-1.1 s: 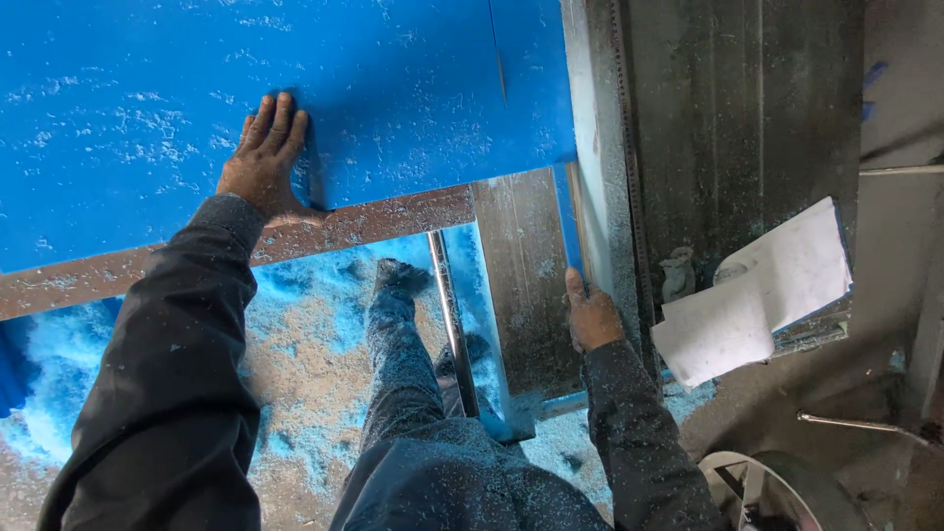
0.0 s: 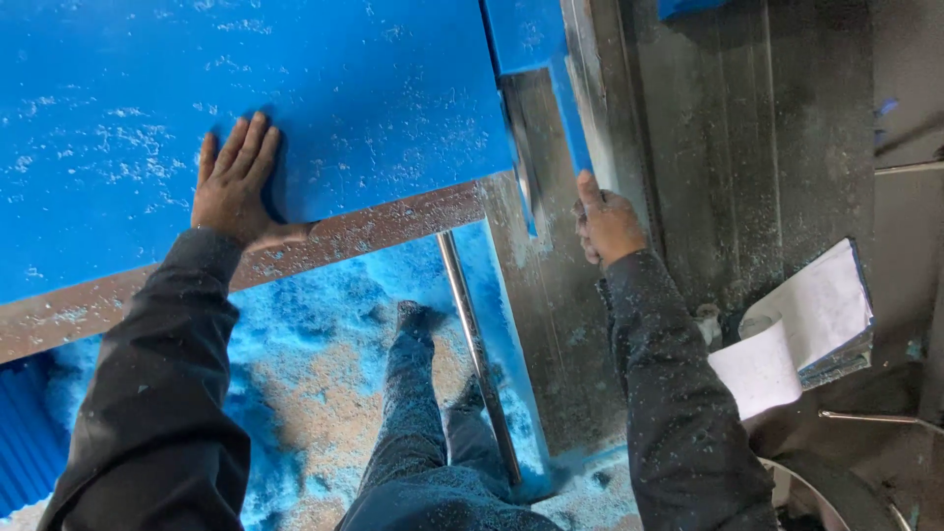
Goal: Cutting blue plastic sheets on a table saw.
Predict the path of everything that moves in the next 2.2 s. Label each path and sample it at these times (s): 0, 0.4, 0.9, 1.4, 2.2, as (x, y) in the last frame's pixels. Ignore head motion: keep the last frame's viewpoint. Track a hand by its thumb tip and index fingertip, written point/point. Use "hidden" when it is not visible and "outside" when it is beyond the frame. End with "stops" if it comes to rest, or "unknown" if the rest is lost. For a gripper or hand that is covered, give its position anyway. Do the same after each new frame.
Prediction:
large blue plastic sheet: (221, 96) (190, 102) (204, 165) (225, 247) (248, 365)
blue push stick: (572, 125) (458, 163) (410, 267) (435, 313) (442, 409)
narrow blue plastic panel: (525, 32) outside hidden hidden hidden
brown sliding saw table: (280, 258) (144, 322) (144, 392) (148, 473) outside
left hand: (312, 243)/(271, 130) (304, 276)/(261, 183) (306, 337)/(271, 255) (318, 418)/(291, 347) (303, 492)/(289, 458)
right hand: (584, 179)/(583, 222) (481, 242)/(482, 273) (423, 329)/(447, 310) (441, 376)/(480, 358) (449, 470)/(485, 445)

